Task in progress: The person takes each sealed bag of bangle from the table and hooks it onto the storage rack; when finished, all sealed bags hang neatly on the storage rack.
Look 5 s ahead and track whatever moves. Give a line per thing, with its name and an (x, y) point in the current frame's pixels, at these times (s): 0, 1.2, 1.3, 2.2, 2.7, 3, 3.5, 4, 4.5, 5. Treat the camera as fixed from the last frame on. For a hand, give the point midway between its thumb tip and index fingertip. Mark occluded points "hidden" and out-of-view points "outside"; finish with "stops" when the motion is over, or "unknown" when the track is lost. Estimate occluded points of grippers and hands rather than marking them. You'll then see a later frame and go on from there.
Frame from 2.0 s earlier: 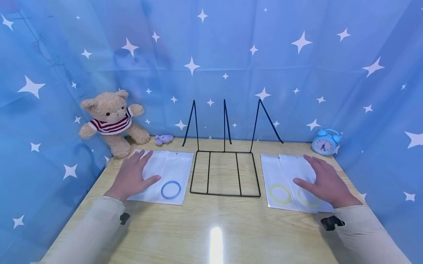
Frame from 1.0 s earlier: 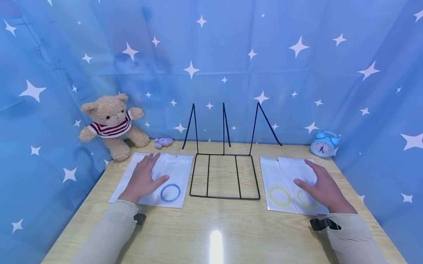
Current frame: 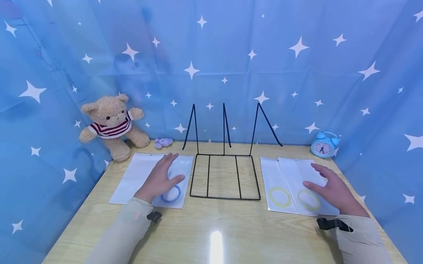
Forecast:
left hand: (186, 165) (206, 166) (206, 167) (204, 175) (201, 183) stops
right hand: (313, 173) (320, 177) (320, 178) (322, 179) (323, 182) (326, 182) (329, 186) (330, 187) (331, 188) (331, 190)

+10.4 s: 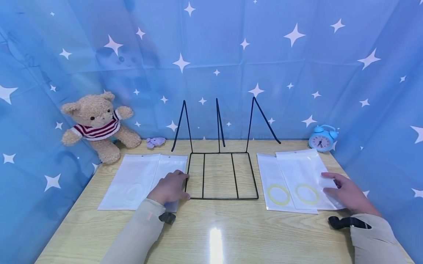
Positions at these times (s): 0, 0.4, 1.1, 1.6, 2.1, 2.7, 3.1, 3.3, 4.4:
sealed plastic bag with yellow bangle: (303, 178) (302, 177) (301, 176) (301, 176) (300, 175) (299, 175) (299, 173) (298, 172) (292, 171)
right hand: (328, 180) (328, 177) (327, 178) (327, 178) (326, 177) (327, 178) (327, 176) (325, 174) (313, 172)

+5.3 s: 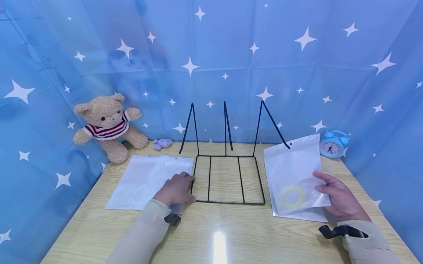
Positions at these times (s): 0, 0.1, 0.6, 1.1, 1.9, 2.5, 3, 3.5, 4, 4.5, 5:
sealed plastic bag with yellow bangle: (296, 176) (296, 176) (294, 177) (293, 179) (292, 180) (290, 179) (289, 178) (285, 175) (282, 174) (277, 173) (277, 173)
right hand: (319, 180) (319, 180) (318, 180) (318, 181) (318, 181) (316, 181) (316, 181) (313, 182) (307, 185) (296, 191) (293, 192)

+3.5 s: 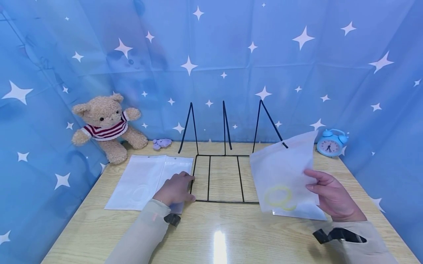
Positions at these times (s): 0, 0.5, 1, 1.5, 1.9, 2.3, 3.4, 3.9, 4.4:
sealed plastic bag with yellow bangle: (284, 174) (281, 173) (276, 172) (276, 172) (276, 170) stops
right hand: (312, 180) (306, 184) (295, 190) (292, 191) (291, 190) stops

